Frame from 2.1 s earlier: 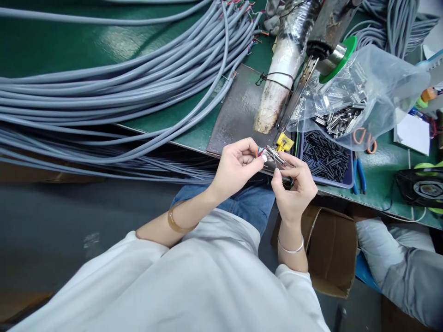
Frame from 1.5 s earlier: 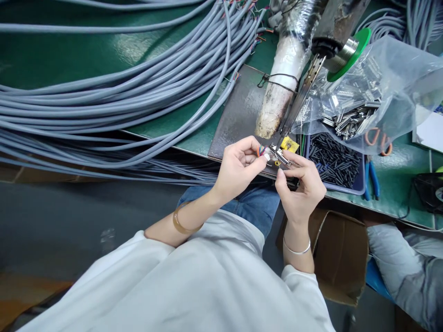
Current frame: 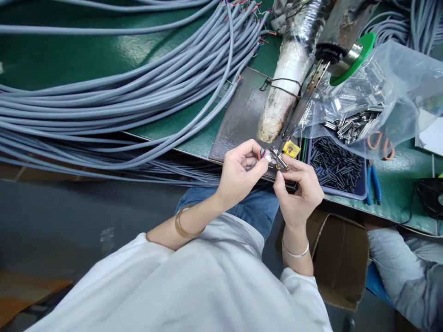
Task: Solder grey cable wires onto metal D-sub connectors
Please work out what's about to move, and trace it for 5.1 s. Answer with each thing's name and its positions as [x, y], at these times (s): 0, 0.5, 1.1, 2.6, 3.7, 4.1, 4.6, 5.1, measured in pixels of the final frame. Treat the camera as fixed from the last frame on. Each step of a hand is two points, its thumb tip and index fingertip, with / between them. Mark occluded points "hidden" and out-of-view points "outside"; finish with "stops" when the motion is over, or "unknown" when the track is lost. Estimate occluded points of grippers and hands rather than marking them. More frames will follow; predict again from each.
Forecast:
grey cable with coloured wire ends: [166, 182] [168, 180] [155, 186] [148, 200] [149, 197] [156, 197] [163, 192] [164, 186]
metal D-sub connector: [278, 160] [281, 160] [280, 175] [278, 192] [274, 183] [276, 177] [276, 166] [277, 160]
left hand: [275, 159]/[264, 163] [273, 159]/[267, 164] [271, 182]/[269, 168] [274, 201]/[271, 193] [271, 187]/[260, 181] [276, 190]/[261, 182] [275, 171]/[260, 171] [272, 162]/[263, 164]
right hand: [278, 173]/[279, 178] [276, 174]/[277, 175] [290, 181]/[294, 184] [274, 194]/[275, 198] [325, 210]/[342, 207] [281, 190]/[282, 192] [279, 185]/[278, 187] [280, 177]/[280, 180]

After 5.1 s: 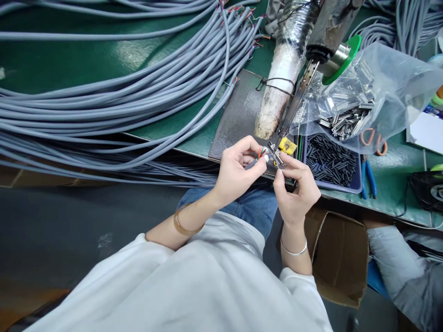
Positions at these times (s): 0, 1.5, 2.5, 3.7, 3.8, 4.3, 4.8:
grey cable with coloured wire ends: [166, 183] [165, 185] [170, 177] [150, 198] [150, 197] [154, 195] [160, 193]
metal D-sub connector: [275, 156] [274, 161] [276, 153] [280, 203] [275, 184] [277, 183] [280, 181]
left hand: [270, 158]/[261, 160] [272, 165]/[258, 166] [270, 157]/[263, 160] [268, 197]/[262, 184] [269, 199]/[265, 184] [273, 210]/[271, 200] [271, 194]/[270, 192]
right hand: [278, 173]/[278, 175] [279, 177]/[280, 179] [277, 168]/[278, 172] [277, 188]/[275, 185] [274, 191]/[272, 190] [272, 191]/[272, 195] [277, 188]/[275, 193]

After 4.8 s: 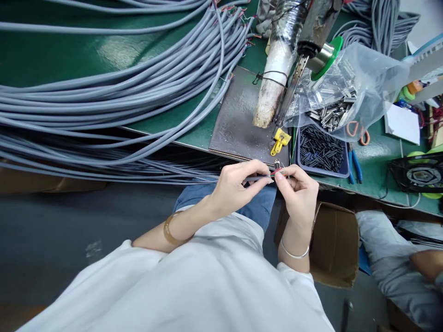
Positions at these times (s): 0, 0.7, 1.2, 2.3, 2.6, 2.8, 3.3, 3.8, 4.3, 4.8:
grey cable with coloured wire ends: [166, 181] [162, 181] [118, 179] [174, 175] [172, 175] [171, 176] [164, 176] [169, 175] [173, 167] [173, 164]
metal D-sub connector: [278, 167] [278, 170] [247, 183] [271, 160] [270, 161] [271, 165] [270, 158] [268, 147] [269, 139] [270, 138]
left hand: [270, 179]/[269, 177] [267, 181]/[263, 179] [231, 189]/[224, 189] [269, 166]/[256, 162] [273, 172]/[259, 168] [274, 176]/[261, 171] [269, 165]/[256, 160] [268, 153]/[255, 154] [269, 147]/[258, 148] [269, 145]/[258, 146]
right hand: [276, 173]/[274, 179] [301, 172]/[293, 178] [276, 185]/[270, 182] [284, 173]/[284, 172] [272, 176]/[270, 166] [270, 175]/[268, 173] [285, 173]/[287, 172] [274, 164]/[275, 166] [277, 155]/[277, 160] [275, 154]/[276, 157]

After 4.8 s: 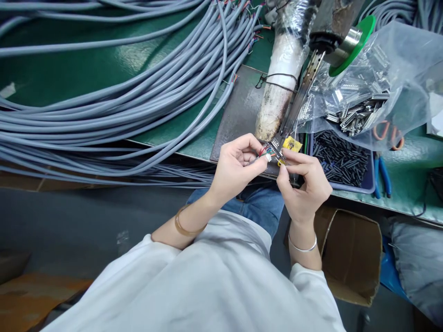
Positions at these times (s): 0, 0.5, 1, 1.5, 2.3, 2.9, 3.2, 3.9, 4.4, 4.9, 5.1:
grey cable with coloured wire ends: [166, 185] [166, 186] [167, 184] [165, 184] [160, 187] [157, 192] [168, 190] [174, 182] [168, 185] [144, 199] [148, 200]
metal D-sub connector: [276, 151] [276, 152] [276, 150] [276, 150] [282, 167] [272, 169] [275, 163] [278, 152] [282, 164] [286, 184] [276, 184]
thin silver solder wire: hidden hidden hidden hidden [311, 155] [311, 168] hidden hidden hidden [310, 156] [312, 158]
left hand: [275, 160]/[261, 160] [276, 161]/[263, 162] [276, 159]/[264, 160] [274, 162]/[267, 163] [279, 178]/[272, 175] [267, 177]/[260, 178] [270, 171]/[264, 172] [272, 160]/[267, 163] [277, 169]/[267, 169] [274, 197]/[272, 196] [269, 198]/[276, 207]
right hand: [282, 168]/[282, 173] [283, 168]/[283, 172] [282, 165]/[282, 169] [281, 163]/[281, 168] [300, 177]/[303, 175] [320, 193]/[330, 183] [283, 180]/[280, 181] [282, 168]/[281, 170] [289, 183]/[292, 186] [290, 182]/[295, 189] [284, 184]/[290, 188]

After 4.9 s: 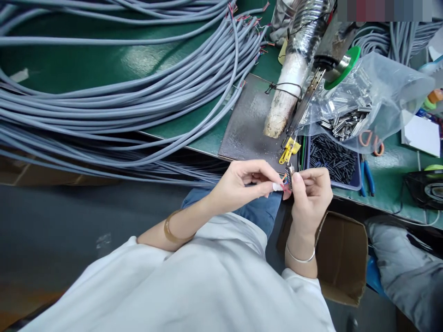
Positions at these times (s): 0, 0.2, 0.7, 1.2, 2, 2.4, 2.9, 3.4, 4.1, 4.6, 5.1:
grey cable with coloured wire ends: [166, 182] [164, 185] [164, 195] [167, 184] [175, 181] [189, 177] [185, 171] [182, 171] [176, 170] [155, 183] [152, 198]
metal D-sub connector: [289, 175] [280, 176] [275, 172] [277, 177] [276, 164] [278, 153] [281, 147] [279, 149] [279, 153] [295, 179] [271, 166]
thin silver solder wire: [309, 152] [312, 154] [319, 159] [327, 165] [310, 151] hidden hidden hidden [308, 144] [316, 158] [297, 169]
left hand: [281, 185]/[278, 185] [274, 188]/[280, 196] [272, 177]/[269, 177] [265, 186]/[261, 185] [274, 171]/[265, 171] [275, 160]/[271, 162] [278, 153]/[273, 156] [276, 155]/[272, 157] [276, 161]/[272, 162] [276, 193]/[277, 185] [262, 186]/[264, 180]
right hand: [292, 175]/[296, 181] [287, 176]/[292, 181] [288, 184]/[281, 178] [337, 193]/[337, 190] [281, 178]/[282, 182] [283, 171]/[283, 175] [285, 163]/[286, 168] [284, 163]/[285, 168] [282, 167]/[283, 171] [295, 184]/[300, 187] [264, 197]/[268, 197]

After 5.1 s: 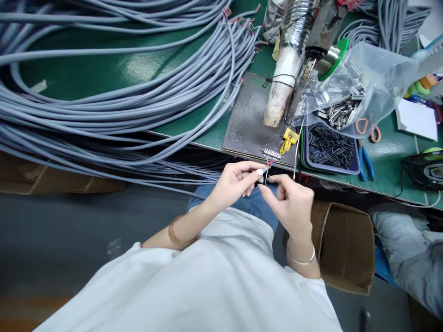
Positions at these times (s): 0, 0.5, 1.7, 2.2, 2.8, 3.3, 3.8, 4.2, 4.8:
grey cable with coloured wire ends: [166, 187] [180, 188] [182, 183] [181, 183] [179, 181] [183, 180] [187, 178] [186, 175] [194, 168]
metal D-sub connector: [272, 155] [296, 202] [278, 154] [275, 154] [279, 160] [279, 161] [276, 158] [272, 147] [276, 138]
thin silver solder wire: [297, 155] [332, 136] hidden hidden hidden hidden hidden hidden hidden
small black heat-shrink sleeve: hidden hidden [286, 169] [288, 169] [277, 173] [281, 182] hidden hidden hidden
left hand: [266, 173]/[266, 169] [285, 214]/[283, 213] [274, 165]/[272, 169] [271, 165]/[268, 168] [270, 174]/[273, 175] [275, 181]/[279, 181] [278, 174]/[271, 174] [275, 162]/[266, 162] [277, 149]/[268, 150]
right hand: [267, 184]/[272, 184] [331, 156]/[330, 159] [293, 172]/[288, 172] [294, 172]/[291, 172] [284, 174]/[283, 166] [286, 166]/[281, 162] [285, 161]/[280, 160] [306, 161]/[310, 155] [285, 152]/[290, 157]

